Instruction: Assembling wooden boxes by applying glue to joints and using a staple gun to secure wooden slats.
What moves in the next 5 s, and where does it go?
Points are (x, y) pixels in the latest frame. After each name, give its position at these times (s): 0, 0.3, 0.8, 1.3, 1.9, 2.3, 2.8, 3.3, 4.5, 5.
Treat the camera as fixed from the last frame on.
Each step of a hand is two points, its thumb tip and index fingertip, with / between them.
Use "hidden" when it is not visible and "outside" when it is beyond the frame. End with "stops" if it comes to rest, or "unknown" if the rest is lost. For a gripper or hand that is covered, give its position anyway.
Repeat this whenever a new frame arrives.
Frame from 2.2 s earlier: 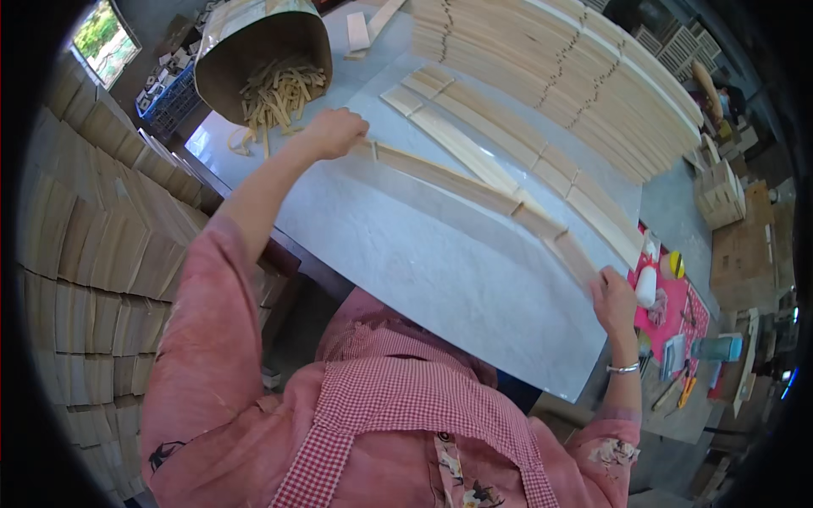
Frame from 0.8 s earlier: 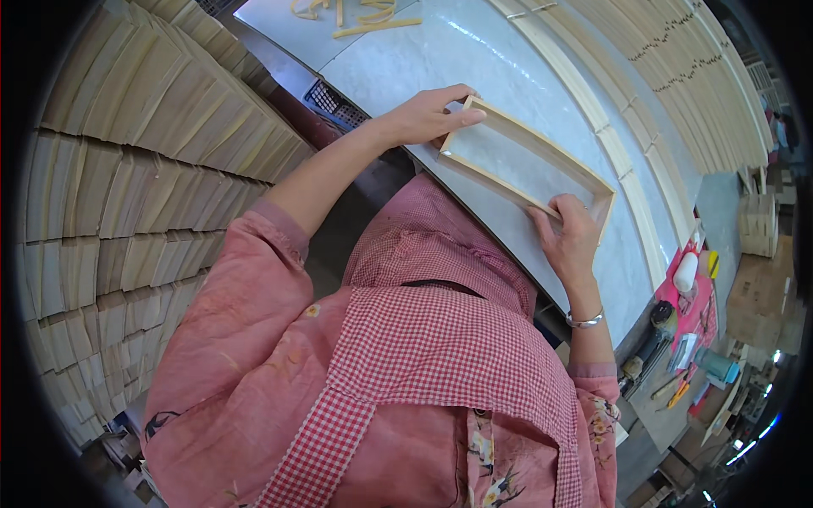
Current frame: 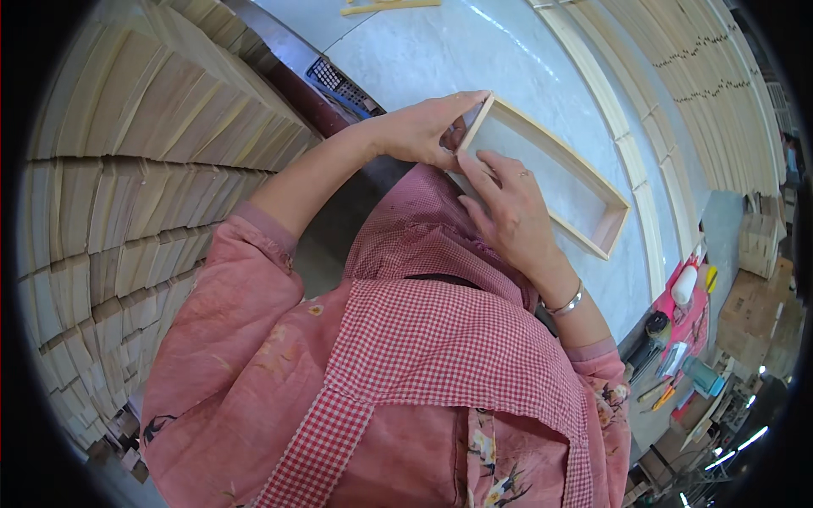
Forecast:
folded wooden slat frame: (544, 175) (522, 161) (518, 171) (545, 169) (553, 173) (554, 174) (526, 165) (528, 167) (553, 174) (545, 173)
tan rubber band: (387, 5) (387, 5) (387, 5) (387, 5) (387, 5) (387, 5) (389, 5) outside (526, 157) hidden
left hand: (460, 170)/(485, 106) (435, 158)/(464, 89) (433, 173)/(456, 97) (455, 172)/(474, 98) (455, 165)/(505, 109) (467, 172)/(503, 115) (464, 181)/(510, 120) (467, 179)/(503, 108) (467, 171)/(492, 100) (453, 172)/(479, 98)
right hand: (467, 202)/(462, 159) (581, 210)/(609, 186) (674, 295)/(679, 291) (601, 229)/(623, 227) (469, 165)/(492, 155) (481, 179)/(474, 163) (439, 11)/(440, 9) (506, 7)/(508, 12) (475, 216)/(479, 210) (618, 236)/(631, 210)

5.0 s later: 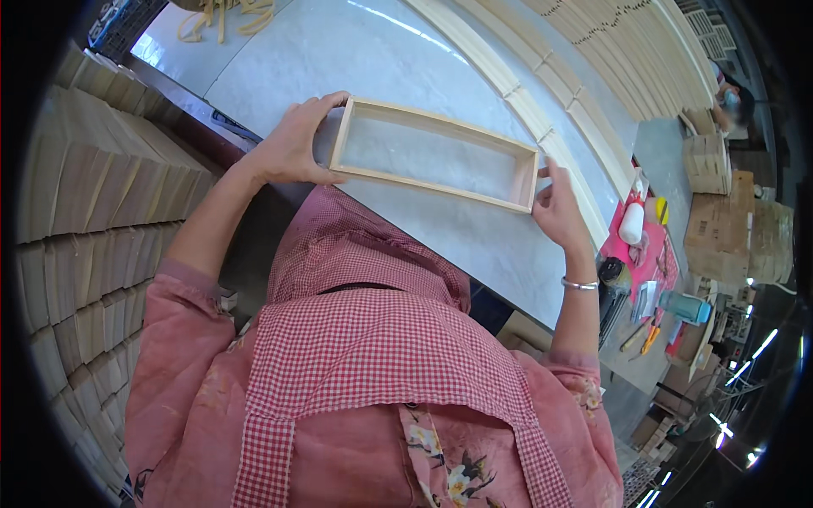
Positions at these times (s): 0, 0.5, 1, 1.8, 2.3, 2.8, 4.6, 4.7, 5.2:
folded wooden slat frame: (434, 154) (415, 156) (414, 154) (441, 146) stops
white glue bottle with red nozzle: (631, 221) (631, 221) (631, 221) (639, 220) (669, 224) (460, 169) (531, 168) (554, 186) (589, 226)
left hand: (339, 179)/(348, 101) (323, 172)/(335, 102) (311, 134)/(324, 111) (291, 133)/(296, 107) (441, 199)/(457, 180) (444, 231)/(461, 211) (440, 238)/(450, 210) (439, 238)/(447, 211) (436, 236)/(442, 213)
right hand: (537, 196)/(544, 166) (520, 205)/(521, 189) (514, 208)/(513, 193) (635, 221)/(652, 229) (661, 228)/(665, 234) (475, 177)/(503, 146) (523, 175)/(564, 156) (539, 187)/(577, 172) (576, 225)/(610, 218)

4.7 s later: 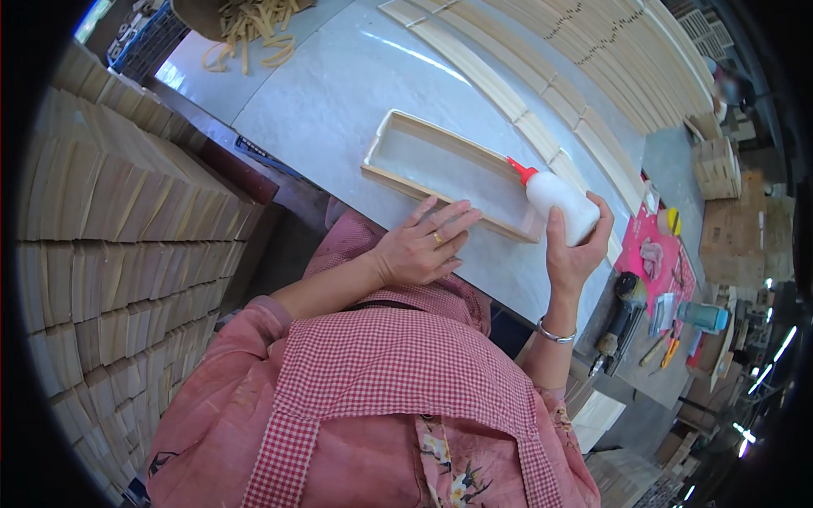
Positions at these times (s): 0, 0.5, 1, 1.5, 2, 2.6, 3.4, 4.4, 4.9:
white glue bottle with red nozzle: (559, 204) (594, 240) (581, 286) (435, 203) (500, 243) (578, 292) (654, 237) (646, 242) (646, 242)
rectangular wooden panel: hidden hidden hidden hidden hidden hidden hidden (632, 413) (488, 202)
left hand: (455, 260)/(463, 234) (453, 259)/(458, 236) (452, 257)/(456, 237) (453, 261)/(460, 236) (455, 258)/(460, 230) (450, 256)/(455, 229) (421, 248)/(434, 222) (427, 249)/(444, 226) (404, 160)/(418, 154)
right hand: (547, 207)/(583, 190) (586, 242)/(618, 233) (576, 288)/(609, 274) (440, 216)/(479, 179) (498, 247)/(537, 221) (574, 293)/(604, 281) (643, 224)/(650, 237) (619, 398)/(612, 416) (501, 270)/(532, 216)

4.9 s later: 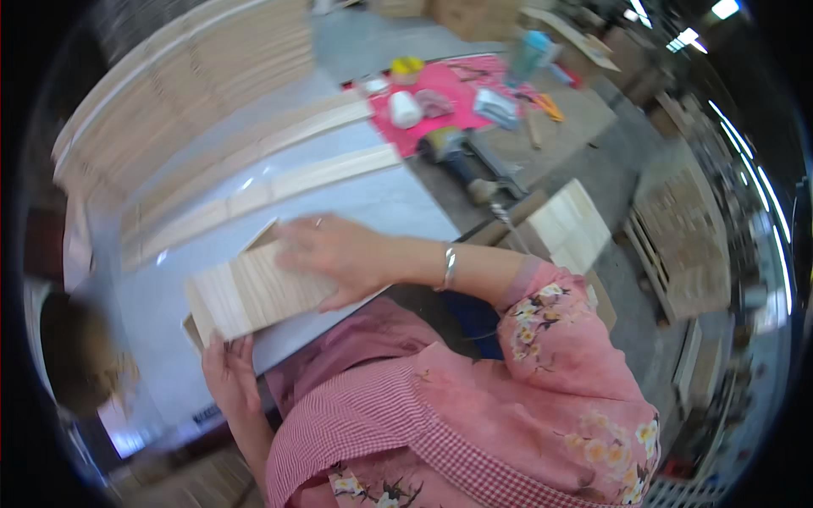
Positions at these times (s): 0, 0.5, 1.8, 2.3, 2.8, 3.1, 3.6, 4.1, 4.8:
rectangular wooden panel: (260, 290) (236, 276) (238, 296) (249, 283) (252, 282) (251, 284) (252, 283) (245, 285) (251, 285)
left hand: (214, 334)/(219, 316) (212, 366)/(200, 357) (219, 362)/(212, 359) (214, 363)/(206, 360) (213, 371)/(207, 369) (212, 376)/(206, 373) (223, 364)/(207, 358) (304, 282)/(280, 268) (303, 278)/(281, 269)
right hand: (329, 298)/(285, 256) (300, 257)/(252, 227) (290, 266)/(257, 242) (338, 249)/(336, 244) (329, 251)/(328, 249) (304, 217)/(301, 217) (301, 217)/(303, 218) (292, 230)/(297, 229) (315, 237)/(313, 232)

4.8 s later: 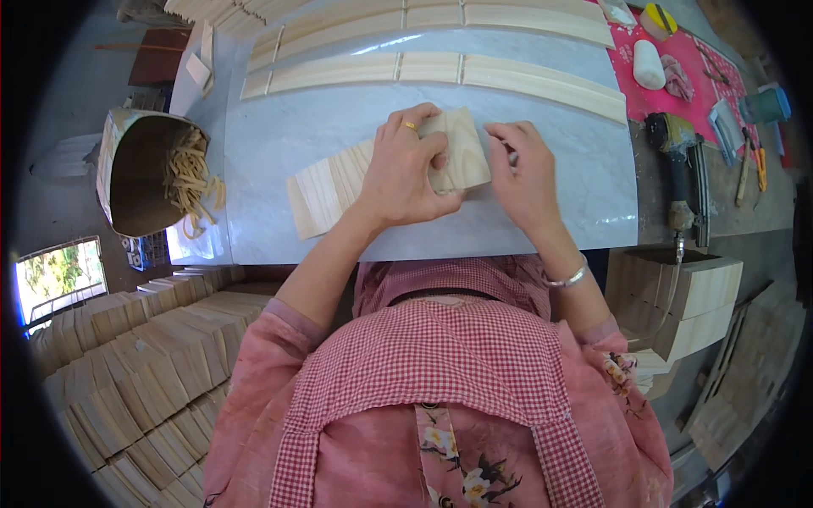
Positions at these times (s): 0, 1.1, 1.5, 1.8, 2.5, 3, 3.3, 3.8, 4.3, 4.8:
rectangular wooden panel: (387, 173) (384, 175) (388, 175) (391, 173) (393, 175) (391, 177) (392, 179) (393, 181) (394, 180) (355, 186)
yellow pneumatic staple gun: (676, 159) (676, 147) (701, 152) (625, 194) (574, 190) (568, 152) (562, 150) (550, 100) (536, 83) (565, 123)
left hand: (452, 189)/(432, 170) (466, 182)/(444, 162) (472, 177)/(454, 154) (474, 175)/(460, 146) (475, 177)/(463, 146) (471, 177)/(463, 146) (474, 177)/(464, 147) (476, 182)/(461, 141) (481, 184)/(462, 140) (338, 215)/(324, 182)
right hand: (488, 152)/(489, 145) (671, 173)/(691, 162) (689, 168)/(699, 167) (604, 220)/(621, 217) (548, 225)/(566, 220) (545, 190)/(565, 186) (541, 186)/(561, 182) (533, 146)/(557, 147) (521, 123)/(546, 120) (546, 170)/(570, 157)

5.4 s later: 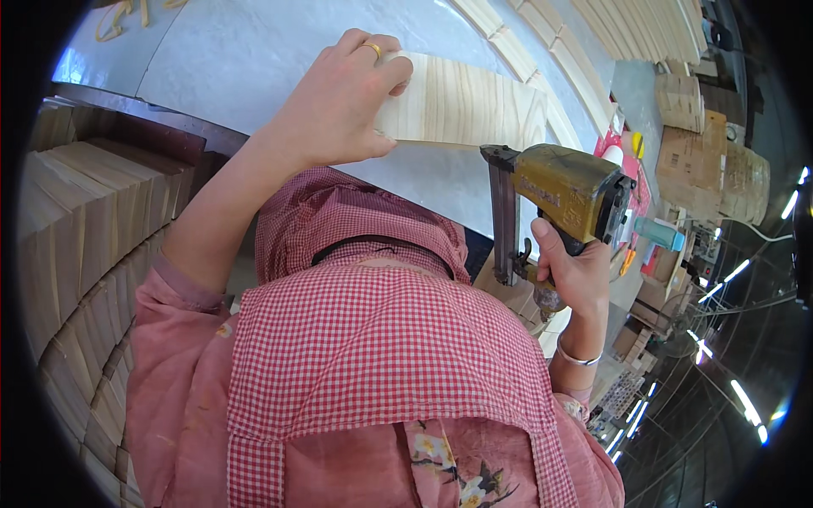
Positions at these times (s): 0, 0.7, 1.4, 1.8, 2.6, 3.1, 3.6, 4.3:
yellow pneumatic staple gun: (563, 199) (552, 192) (471, 170) (473, 170) (461, 94) (469, 39) (565, 68) (560, 87)
left hand: (374, 119)/(388, 88) (378, 125)/(387, 89) (347, 136)/(356, 81) (352, 135)/(369, 53) (353, 136)/(342, 34) (332, 113)/(313, 42) (363, 123)/(356, 68) (442, 130)/(454, 94)
right hand: (538, 217)/(542, 219) (522, 215)/(529, 215) (441, 207)/(465, 204) (434, 218)/(459, 186) (434, 146)/(457, 119) (444, 82)/(474, 74) (540, 99)/(555, 102) (548, 116)/(556, 125)

